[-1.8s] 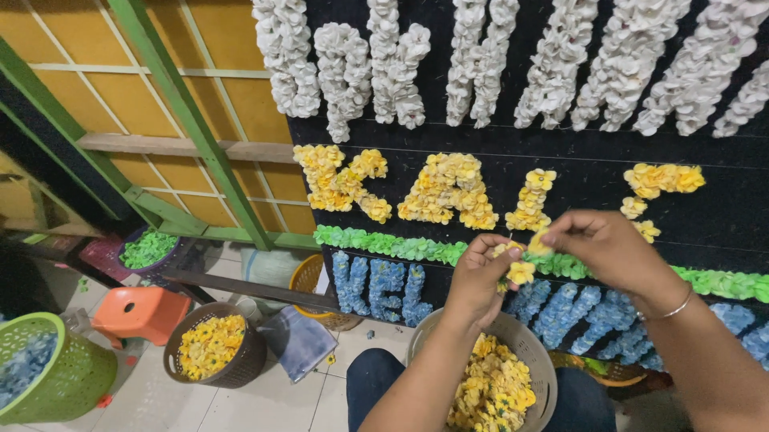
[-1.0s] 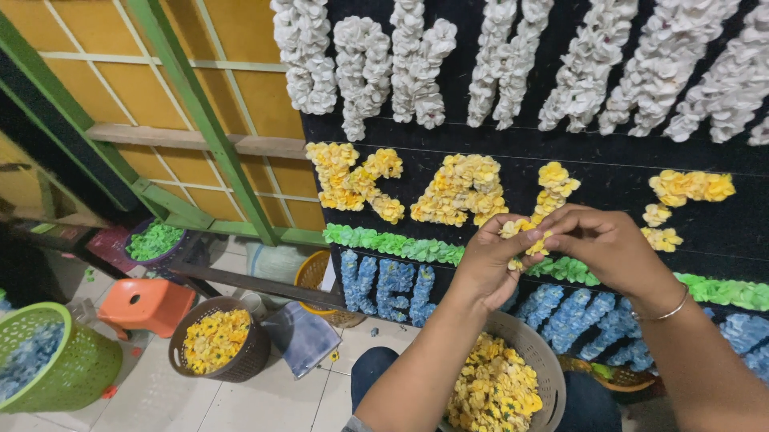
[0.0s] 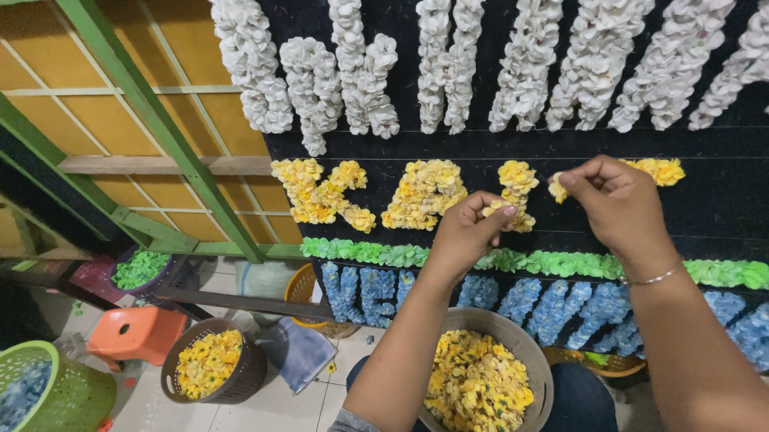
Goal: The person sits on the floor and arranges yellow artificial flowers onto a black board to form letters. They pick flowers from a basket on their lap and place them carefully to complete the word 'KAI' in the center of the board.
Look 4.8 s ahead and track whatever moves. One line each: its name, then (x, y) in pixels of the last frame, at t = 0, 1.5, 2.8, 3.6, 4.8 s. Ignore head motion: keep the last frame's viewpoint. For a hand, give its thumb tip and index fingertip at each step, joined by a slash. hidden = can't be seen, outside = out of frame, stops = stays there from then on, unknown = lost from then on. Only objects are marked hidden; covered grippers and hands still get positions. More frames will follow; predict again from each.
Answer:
handful of yellow flowers: (495, 211) (526, 237) hidden (594, 208) (534, 288)
yellow artificial flower: hidden hidden (616, 224) (558, 391) (561, 362)
left hand: (515, 212)/(511, 214) (530, 246)/(526, 208) (664, 398)/(679, 366) (592, 220)/(589, 223) (552, 289)/(540, 286)
right hand: (559, 178)/(562, 183) (537, 244)/(534, 232) (603, 226)/(609, 217) (556, 388)/(544, 387) (567, 364)/(555, 358)

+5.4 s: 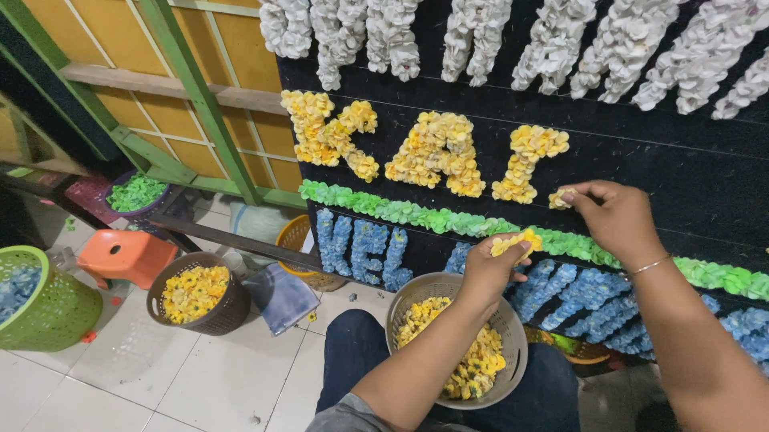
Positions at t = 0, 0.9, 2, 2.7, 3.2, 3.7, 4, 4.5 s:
handful of yellow flowers: (515, 244) (515, 230) (516, 220) (529, 218) (500, 211) (508, 210) (503, 212) (516, 241)
left hand: (527, 241)/(522, 234) (525, 227)/(521, 218) (536, 218)/(531, 207) (551, 221)/(541, 174) (514, 200)/(510, 199) (529, 206)/(523, 195) (514, 213)/(513, 202) (534, 239)/(526, 227)
right hand: (566, 193)/(564, 191) (557, 179)/(562, 183) (569, 191)/(570, 191) (576, 186)/(577, 188) (566, 166)/(568, 168) (554, 190)/(555, 188) (554, 152)/(561, 152) (588, 213)/(588, 215)

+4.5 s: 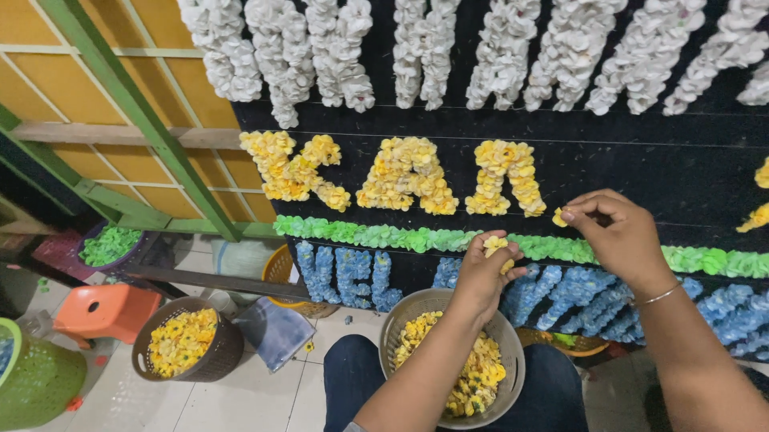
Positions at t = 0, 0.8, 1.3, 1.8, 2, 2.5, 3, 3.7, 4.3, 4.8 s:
handful of yellow flowers: (497, 251) (519, 252) (500, 245) (494, 245) (499, 245) hidden hidden hidden hidden hidden
handful of yellow flowers: hidden hidden hidden hidden hidden hidden hidden (456, 339) (466, 333) (466, 305)
yellow artificial flower: hidden hidden hidden (552, 212) (552, 183) (542, 180) hidden hidden hidden hidden
left hand: (515, 247)/(506, 236) (525, 259)/(521, 218) (515, 246)/(513, 226) (515, 243)/(516, 231) (502, 246)/(503, 222) (523, 249)/(505, 205) (483, 347)/(483, 324) (465, 344)/(459, 341) (473, 338)/(470, 325) (490, 308)/(488, 302)
right hand: (563, 215)/(563, 217) (540, 216)/(553, 219) (550, 187)/(554, 187) (554, 209)/(553, 209) (558, 180)/(560, 184) (544, 214)/(543, 216) (534, 175)/(552, 179) (471, 344)/(465, 336) (467, 337)/(479, 342) (498, 312)/(492, 307)

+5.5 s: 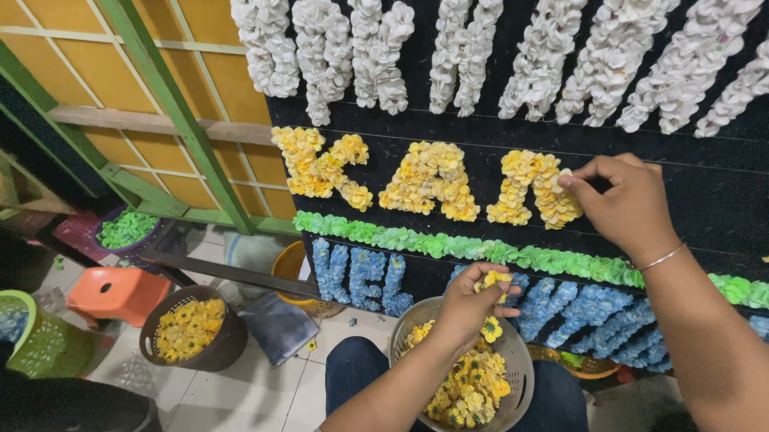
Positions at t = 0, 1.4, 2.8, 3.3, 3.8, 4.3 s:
handful of yellow flowers: (494, 288) (524, 215) (540, 255) (532, 256) (524, 257) (546, 248)
left hand: (509, 283)/(509, 272) (544, 218)/(538, 172) (557, 258)/(547, 238) (568, 226)/(574, 226) (534, 247)/(528, 239) (553, 254)/(555, 228)
right hand: (565, 179)/(576, 183) (555, 159)/(581, 171) (566, 252)/(567, 249) (605, 218)/(606, 222) (562, 219)/(571, 221) (597, 217)/(598, 218)

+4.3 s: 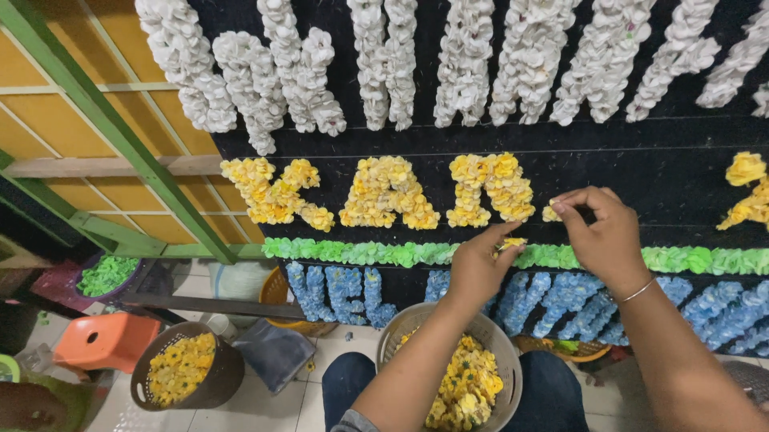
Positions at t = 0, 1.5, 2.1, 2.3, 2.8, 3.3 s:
handful of yellow flowers: hidden hidden hidden hidden (455, 370) (464, 354)
yellow artificial flower: hidden (557, 216) (537, 194) (549, 194) stops
left hand: (518, 249)/(516, 223) (534, 245)/(532, 209) (510, 332)/(510, 325) (470, 409)/(471, 373) (470, 379)/(456, 371) (472, 356)/(467, 343)
right hand: (555, 207)/(557, 208) (553, 220)/(554, 221) (541, 195)/(546, 191) (522, 260)/(524, 258) (461, 364)/(459, 364) (476, 355)/(469, 343)

